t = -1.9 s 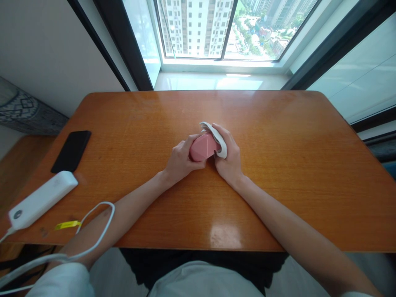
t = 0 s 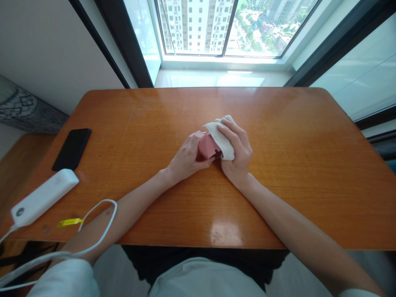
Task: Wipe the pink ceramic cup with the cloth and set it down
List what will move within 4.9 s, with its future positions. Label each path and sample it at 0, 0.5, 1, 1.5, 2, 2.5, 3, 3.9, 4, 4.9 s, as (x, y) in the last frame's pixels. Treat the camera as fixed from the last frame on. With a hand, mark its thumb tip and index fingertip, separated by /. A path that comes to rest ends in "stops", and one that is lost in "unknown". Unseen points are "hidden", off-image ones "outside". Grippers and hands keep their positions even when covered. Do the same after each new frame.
pink faceted cup: (209, 146) (207, 147) (205, 149) (203, 150) (207, 146) (203, 149) (204, 148) (206, 147) (206, 146) (201, 149)
white cloth: (222, 137) (213, 143) (205, 147) (212, 142) (221, 136) (212, 143) (208, 145) (219, 138) (221, 138) (206, 143)
left hand: (213, 159)/(210, 135) (210, 155)/(206, 132) (209, 156)/(201, 133) (209, 159)/(205, 136) (204, 158)/(206, 135) (209, 159)/(204, 138) unknown
right hand: (221, 143)/(217, 127) (209, 154)/(197, 146) (203, 160)/(190, 151) (211, 148)/(203, 134) (214, 146)/(211, 128) (211, 152)/(205, 133) (204, 157)/(187, 146) (214, 146)/(209, 129) (212, 146)/(210, 129) (202, 159)/(190, 141)

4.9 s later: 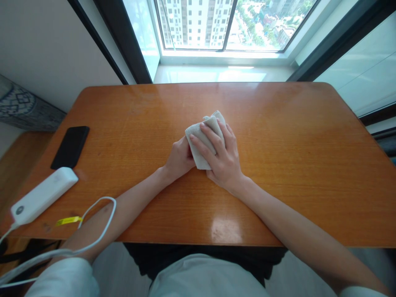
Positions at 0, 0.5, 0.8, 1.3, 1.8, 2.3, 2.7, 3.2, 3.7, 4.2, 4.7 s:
pink faceted cup: (201, 147) (199, 148) (206, 143) (206, 143) (202, 145) (197, 147) (194, 149) (205, 144) (207, 142) stops
white cloth: (206, 140) (209, 139) (221, 134) (221, 135) (215, 142) (209, 144) (209, 143) (215, 140) (222, 136) (225, 132) (224, 132)
left hand: (206, 150)/(199, 142) (212, 154)/(202, 136) (205, 154)/(204, 132) (207, 155)/(204, 134) (207, 154)/(203, 131) (206, 150)/(203, 136) (211, 151)/(200, 140) (209, 155)/(198, 142) (204, 154)/(201, 137) stops
right hand: (202, 156)/(190, 138) (206, 150)/(197, 134) (213, 143)/(209, 123) (214, 142)/(213, 124) (208, 150)/(202, 137) (203, 153)/(194, 141) (203, 153)/(196, 142) (210, 146)/(204, 135) (212, 142)/(211, 127) (213, 143)/(215, 123) (213, 141)/(220, 121)

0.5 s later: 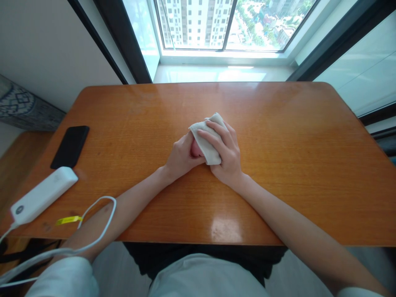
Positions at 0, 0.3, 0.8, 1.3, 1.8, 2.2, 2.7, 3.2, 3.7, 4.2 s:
pink faceted cup: (199, 148) (205, 142) (206, 142) (202, 144) (197, 147) (194, 148) (205, 144) (207, 141) stops
white cloth: (209, 139) (220, 133) (221, 134) (214, 141) (208, 143) (209, 142) (215, 139) (221, 135) (225, 132) (224, 132)
left hand: (212, 153)/(202, 136) (205, 154)/(204, 131) (207, 154)/(204, 133) (207, 153)/(203, 130) (206, 150)/(203, 136) (210, 151)/(200, 140) (209, 155)/(198, 141) (204, 154)/(201, 136) stops
right hand: (206, 149)/(197, 133) (212, 142)/(209, 123) (214, 141)/(213, 123) (208, 149)/(201, 137) (202, 153)/(194, 141) (202, 152)/(195, 141) (210, 145)/(204, 134) (212, 141)/(210, 127) (213, 142)/(215, 122) (213, 141)/(220, 121)

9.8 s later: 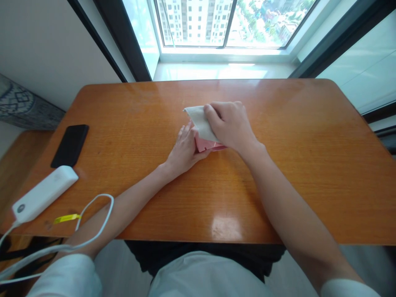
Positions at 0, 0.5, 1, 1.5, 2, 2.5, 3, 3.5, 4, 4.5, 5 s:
pink faceted cup: (209, 142) (204, 146) (208, 137) (207, 137) (205, 138) (203, 140) (207, 137) (199, 148) hidden hidden hidden
white cloth: (203, 122) (198, 126) (213, 117) (210, 117) (207, 130) (203, 123) (216, 118) (203, 130) (215, 130) stops
left hand: (210, 150)/(205, 133) (206, 152)/(202, 138) (202, 148)/(197, 124) (201, 147)/(195, 132) (202, 147)/(201, 141) (202, 148)/(197, 132) (201, 147)/(196, 132) (198, 145)/(194, 140) (201, 146)/(199, 140) (201, 146)/(199, 139) (202, 146)/(199, 144)
right hand: (204, 106)/(212, 125) (198, 110)/(205, 128) (216, 98)/(220, 122) (212, 100)/(218, 122) (190, 125)/(189, 129) (200, 104)/(214, 125) (216, 102)/(220, 122) (196, 117)/(200, 127) (188, 124)/(190, 127) (184, 124)/(186, 127) (188, 125)/(189, 127)

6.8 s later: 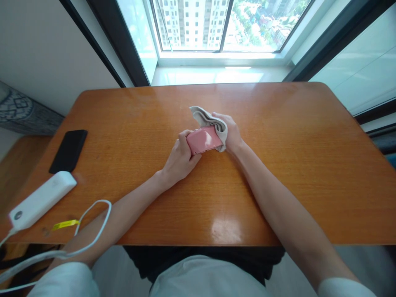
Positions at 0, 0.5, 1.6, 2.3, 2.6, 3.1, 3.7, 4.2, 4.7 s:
pink faceted cup: (204, 140) (202, 153) (204, 143) (199, 154) (206, 142) (195, 154) hidden hidden hidden
white cloth: (212, 123) (196, 135) (213, 126) (193, 136) (217, 124) (196, 135) (209, 134) (209, 134) (196, 137)
left hand: (198, 151)/(193, 135) (202, 154)/(199, 141) (197, 151)/(194, 133) (201, 151)/(197, 138) (198, 151)/(194, 134) (198, 149)/(194, 140) (198, 151)/(198, 143) stops
right hand: (212, 112)/(214, 124) (201, 120)/(204, 135) (208, 113)/(213, 127) (196, 119)/(204, 135) (212, 112)/(213, 127) (196, 122)/(197, 133) (189, 131)/(189, 135) (188, 131)/(190, 135) (190, 123)/(194, 135)

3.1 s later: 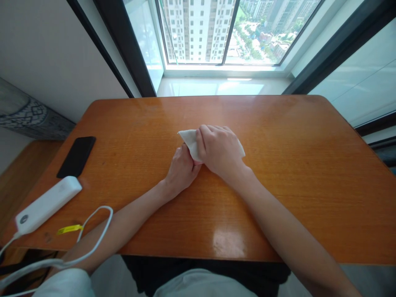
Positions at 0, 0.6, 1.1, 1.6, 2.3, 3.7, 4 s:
pink faceted cup: (198, 163) hidden hidden hidden (208, 151) stops
white cloth: (199, 144) (212, 144) (212, 144) (200, 146) (217, 133) (217, 133) (214, 132)
right hand: (200, 132)/(201, 142) (193, 140)/(193, 144) (192, 140)/(193, 144) (194, 133)/(198, 144) (217, 123)/(217, 134) stops

